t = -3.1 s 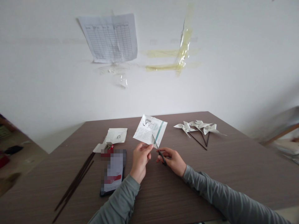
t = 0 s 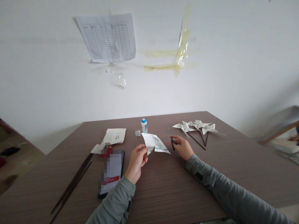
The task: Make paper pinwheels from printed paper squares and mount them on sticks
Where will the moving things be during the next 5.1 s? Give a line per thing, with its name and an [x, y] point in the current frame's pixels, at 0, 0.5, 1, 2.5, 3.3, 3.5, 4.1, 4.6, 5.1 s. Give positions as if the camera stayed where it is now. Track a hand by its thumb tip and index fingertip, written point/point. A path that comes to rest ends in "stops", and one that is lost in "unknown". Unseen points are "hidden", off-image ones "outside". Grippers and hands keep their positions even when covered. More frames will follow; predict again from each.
printed paper square with teal stripe: [154, 143] [157, 143] [156, 143] [154, 138] [154, 136] [147, 134] [140, 131] stops
black-handled scissors: [171, 141] [170, 143] [169, 143] [169, 142] [168, 142] [167, 144] [159, 155] [158, 157] [158, 158]
left hand: [151, 149]/[147, 150] [149, 148]/[147, 150] [147, 144]/[144, 147] [159, 152]/[154, 150] [158, 150]/[153, 149] [153, 146]/[148, 148] [148, 142]/[142, 146] stops
right hand: [167, 143]/[168, 138] [167, 147]/[167, 142] [164, 146]/[167, 141] [160, 144]/[165, 139] [161, 144]/[165, 139] [161, 144]/[163, 141] [154, 159]/[155, 159] [152, 163]/[154, 162] [152, 165]/[154, 162]

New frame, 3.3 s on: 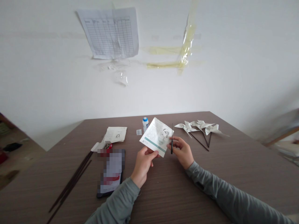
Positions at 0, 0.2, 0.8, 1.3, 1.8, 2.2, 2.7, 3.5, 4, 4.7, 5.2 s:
printed paper square with teal stripe: [157, 136] [150, 133] [143, 130] stops
black-handled scissors: [172, 142] [171, 144] [162, 156] [161, 158] stops
left hand: [162, 151]/[156, 150] [157, 146]/[151, 148] [151, 142]/[145, 146] [150, 142]/[144, 146] [150, 142]/[144, 145] [151, 141]/[143, 146] [150, 142]/[144, 145] stops
right hand: [164, 144]/[168, 140] [165, 144]/[166, 141] [157, 160]/[158, 160] [156, 165]/[157, 163] [155, 167]/[157, 163] [155, 167]/[157, 163] [155, 167]/[157, 163] [153, 168]/[157, 164] stops

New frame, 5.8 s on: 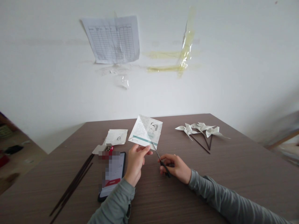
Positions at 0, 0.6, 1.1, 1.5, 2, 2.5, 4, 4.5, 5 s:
printed paper square with teal stripe: [146, 132] [146, 132] [147, 132] [148, 132] [148, 132] [150, 133] [152, 134] stops
left hand: [152, 146]/[147, 146] [153, 146]/[146, 146] [153, 147]/[147, 148] [154, 147]/[148, 148] [154, 147]/[147, 149] [156, 148]/[149, 150] [157, 150]/[152, 151] stops

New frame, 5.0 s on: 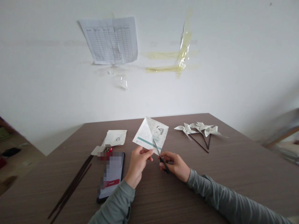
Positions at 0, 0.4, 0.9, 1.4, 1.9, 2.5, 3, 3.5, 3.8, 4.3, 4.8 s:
printed paper square with teal stripe: [151, 134] [151, 135] [152, 134] [152, 135] [152, 135] [151, 135] [145, 133] [149, 137] [155, 142] [159, 146] [159, 145]
black-handled scissors: [161, 158] [161, 158] [161, 158] [161, 158] [161, 158] [161, 158] [161, 159] [171, 148] [176, 143] [173, 145] [173, 145]
left hand: [157, 150]/[151, 152] [158, 150]/[152, 152] [158, 151]/[151, 153] [157, 151]/[151, 153] [158, 151]/[151, 152] [156, 149]/[151, 152] [152, 145]/[147, 148] [153, 145]/[148, 152] [154, 148]/[152, 152] [158, 149]/[153, 155] [152, 144]/[148, 152]
right hand: [153, 166]/[158, 161] [153, 166]/[158, 160] [153, 165]/[159, 160] [153, 165]/[158, 161] [153, 165]/[158, 160] [153, 166]/[156, 160] [156, 169]/[157, 164] [167, 154]/[165, 149] [170, 142]/[172, 138] [168, 149]/[169, 143] [168, 148]/[171, 143]

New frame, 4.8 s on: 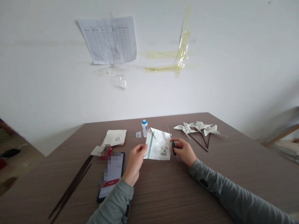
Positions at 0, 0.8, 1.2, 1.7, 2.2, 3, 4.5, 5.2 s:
printed paper square with teal stripe: [158, 144] [156, 140] [157, 143] [156, 139] [150, 136] [141, 132] stops
black-handled scissors: [172, 144] [172, 144] [172, 144] [172, 142] [170, 145] [162, 158] [160, 160] [160, 160]
left hand: [151, 143]/[147, 151] [154, 148]/[150, 149] [153, 148]/[150, 149] [159, 153]/[156, 152] [153, 149]/[150, 150] [147, 144]/[143, 146] stops
right hand: [167, 147]/[170, 143] [165, 146]/[169, 141] [165, 146]/[170, 141] [165, 145]/[170, 140] [165, 146]/[166, 142] [157, 163]/[157, 162] [154, 168]/[156, 167] [154, 168]/[157, 168]

